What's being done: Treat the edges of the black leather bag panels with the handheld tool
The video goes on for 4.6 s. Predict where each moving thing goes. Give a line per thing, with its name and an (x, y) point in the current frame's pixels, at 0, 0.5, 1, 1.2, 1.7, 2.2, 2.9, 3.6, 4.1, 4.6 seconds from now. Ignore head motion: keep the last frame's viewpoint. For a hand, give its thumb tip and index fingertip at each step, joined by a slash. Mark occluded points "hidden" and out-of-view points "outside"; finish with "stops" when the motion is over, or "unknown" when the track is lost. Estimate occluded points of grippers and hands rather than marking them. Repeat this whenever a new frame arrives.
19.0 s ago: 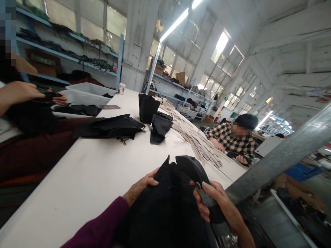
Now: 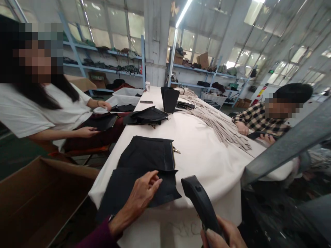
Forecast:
black handheld edge tool: hidden hidden (176, 184) (169, 181) (169, 163) (169, 189) (171, 183) (190, 170) (188, 180) (186, 191)
black leather bag panel with zipper: (141, 172) (142, 171) (141, 171) (140, 170) (141, 170) (140, 170) (140, 171) (143, 165) (152, 168) (152, 199)
left hand: (160, 178)/(161, 174) (152, 179)/(156, 176) (153, 187)/(157, 179) (152, 188)/(156, 179) (151, 188)/(157, 180) (152, 187)/(156, 179) (152, 187)/(156, 178) (153, 163)/(156, 164) (163, 143)/(164, 145) (162, 172)/(168, 169)

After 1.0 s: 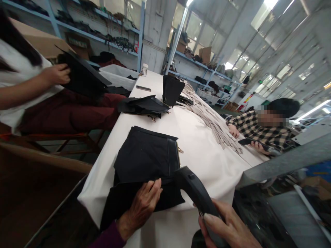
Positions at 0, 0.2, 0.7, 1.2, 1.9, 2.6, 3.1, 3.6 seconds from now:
black handheld edge tool: (199, 197) (188, 191) (189, 171) (185, 198) (190, 194) (206, 178) (207, 189) (207, 204)
black leather bag panel with zipper: (145, 172) (144, 170) (144, 170) (144, 170) (144, 172) (151, 166) (158, 169) (168, 211)
left hand: (159, 190)/(165, 182) (157, 191)/(163, 181) (156, 191)/(163, 182) (158, 191)/(163, 182) (158, 190)/(163, 182) (162, 165)/(165, 166) (170, 142)/(170, 144) (178, 180)/(182, 175)
right hand: (198, 210)/(200, 224) (185, 195)/(186, 208) (185, 175)/(186, 187) (186, 211)/(186, 214) (188, 206)/(191, 220) (206, 184)/(206, 198) unknown

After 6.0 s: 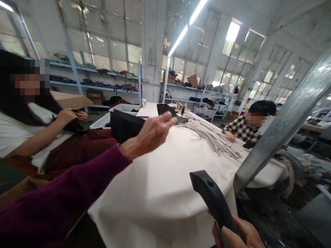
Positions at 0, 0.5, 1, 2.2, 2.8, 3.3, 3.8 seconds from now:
black handheld edge tool: hidden hidden (192, 194) (189, 174) (186, 186) (182, 198) (187, 192)
black leather bag panel with zipper: (132, 127) (147, 172) (146, 173) (146, 171) (147, 161) (144, 167) (143, 168)
left hand: (169, 126)/(174, 124) (166, 176)/(166, 177) (161, 168)/(162, 168) (160, 172)/(160, 170) (157, 185)/(165, 181) (153, 195)/(163, 189) (153, 195)/(163, 190)

